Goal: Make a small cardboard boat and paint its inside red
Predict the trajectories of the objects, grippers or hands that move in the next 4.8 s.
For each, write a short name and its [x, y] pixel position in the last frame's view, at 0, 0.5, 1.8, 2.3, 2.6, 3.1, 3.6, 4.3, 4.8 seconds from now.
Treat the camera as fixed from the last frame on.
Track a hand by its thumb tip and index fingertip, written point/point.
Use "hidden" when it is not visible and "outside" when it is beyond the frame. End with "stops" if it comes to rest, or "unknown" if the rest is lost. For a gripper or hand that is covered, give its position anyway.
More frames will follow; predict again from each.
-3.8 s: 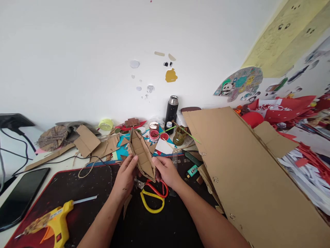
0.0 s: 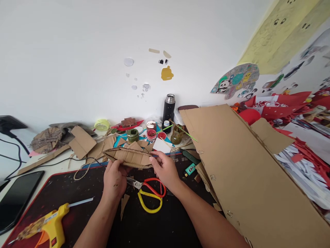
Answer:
small cardboard boat: [130, 158] [130, 158] [131, 157] [134, 154] [135, 153] [133, 154] [136, 154] stops
thin red pen: [160, 182] [160, 183] [160, 183] [161, 179] [160, 176] [160, 173] [161, 177] stops
left hand: [124, 157]/[120, 156] [126, 155]/[122, 155] [131, 157]/[125, 151] [130, 157]/[128, 145] [133, 155]/[129, 145] [133, 159]/[127, 144] [134, 157]/[130, 148] stops
right hand: [150, 157]/[148, 155] [150, 158]/[147, 154] [150, 157]/[148, 154] [154, 151]/[152, 154] [160, 146]/[155, 150] [160, 145]/[158, 151] [157, 150]/[154, 151] [156, 151]/[154, 151] [155, 153]/[155, 154]

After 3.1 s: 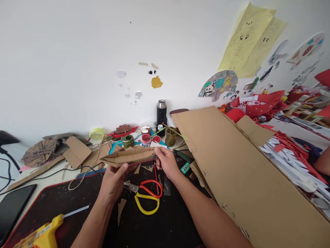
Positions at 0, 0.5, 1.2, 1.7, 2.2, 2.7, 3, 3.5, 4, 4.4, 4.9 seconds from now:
thin red pen: [156, 174] [157, 177] [156, 177] [156, 178] [156, 177] [157, 179] stops
left hand: [128, 161]/[122, 149] [129, 159]/[125, 152] [129, 160]/[124, 153] [129, 160]/[124, 152] [131, 164]/[124, 159] [130, 161]/[121, 162] [132, 164]/[126, 160] [135, 164]/[129, 159] [136, 164]/[131, 159] [135, 168]/[129, 158] [133, 162]/[127, 158]
right hand: [154, 147]/[153, 153] [151, 151]/[149, 154] [151, 152]/[149, 154] [149, 153]/[150, 156] [151, 150]/[152, 155] [145, 159]/[149, 163] [147, 161]/[150, 169] [148, 162]/[154, 168] [147, 161]/[156, 165] [148, 161]/[156, 165] [148, 153]/[152, 159]

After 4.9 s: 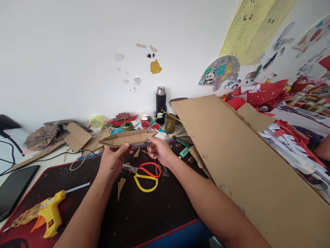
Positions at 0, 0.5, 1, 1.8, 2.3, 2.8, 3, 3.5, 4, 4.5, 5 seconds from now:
small cardboard boat: [128, 139] [128, 139] [123, 142] [122, 144] [122, 144] [121, 140] [122, 138] [128, 140] stops
thin red pen: [156, 162] [155, 160] [155, 162] [155, 164] [155, 164] [156, 162] [155, 161] [156, 160] [156, 161] [150, 139] [147, 143]
left hand: [131, 143]/[126, 140] [128, 141]/[125, 142] [131, 146]/[128, 145] [132, 148]/[128, 147] [132, 148]/[128, 148] [128, 144]/[123, 144] [120, 141]/[116, 142] [125, 140]/[121, 139] [126, 141]/[122, 140] [132, 143]/[122, 133] [136, 144]/[128, 135]
right hand: [147, 136]/[151, 143] [148, 132]/[150, 139] [139, 145]/[140, 137] [137, 148]/[138, 138] [138, 148]/[139, 138] [140, 144]/[140, 138] [144, 138]/[145, 141] [150, 131]/[151, 141] [148, 134]/[150, 141] [143, 141]/[143, 137] [141, 145]/[140, 140]

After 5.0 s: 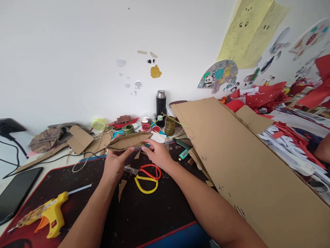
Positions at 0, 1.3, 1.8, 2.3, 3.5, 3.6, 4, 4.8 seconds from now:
small cardboard boat: [129, 141] [129, 144] [134, 152] [137, 157] [142, 153] stops
right hand: [141, 147]/[140, 143] [140, 148]/[135, 147] [139, 145]/[139, 145] [139, 151]/[139, 154] [144, 148]/[145, 151] [144, 148]/[144, 150] [145, 147]/[145, 149] [143, 148]/[143, 150]

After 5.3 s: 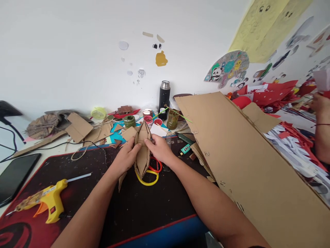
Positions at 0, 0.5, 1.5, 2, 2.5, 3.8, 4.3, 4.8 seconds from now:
small cardboard boat: [142, 149] [140, 153] [140, 152] [139, 150] [135, 145] [123, 133] [122, 132] [116, 134]
left hand: [142, 142]/[145, 134] [138, 140]/[138, 127] [138, 140]/[137, 128] [140, 140]/[136, 129] unknown
right hand: [143, 140]/[144, 143] [141, 140]/[141, 141] [142, 137]/[140, 137] [142, 138]/[140, 137] [139, 141]/[142, 148] [139, 141]/[138, 138] stops

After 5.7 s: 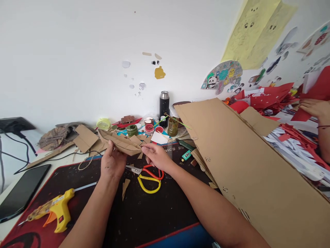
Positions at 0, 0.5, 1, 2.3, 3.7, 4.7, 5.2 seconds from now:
left hand: [111, 138]/[117, 135] [116, 139]/[118, 135] [115, 139]/[117, 136] [118, 139]/[118, 137] [114, 139]/[114, 138] [113, 139]/[113, 138] [116, 140]/[116, 137]
right hand: [139, 147]/[139, 148] [141, 148]/[142, 150] [144, 146]/[144, 151] [146, 144]/[146, 146] [146, 143]/[147, 145] [146, 142]/[148, 145] [144, 144]/[148, 147]

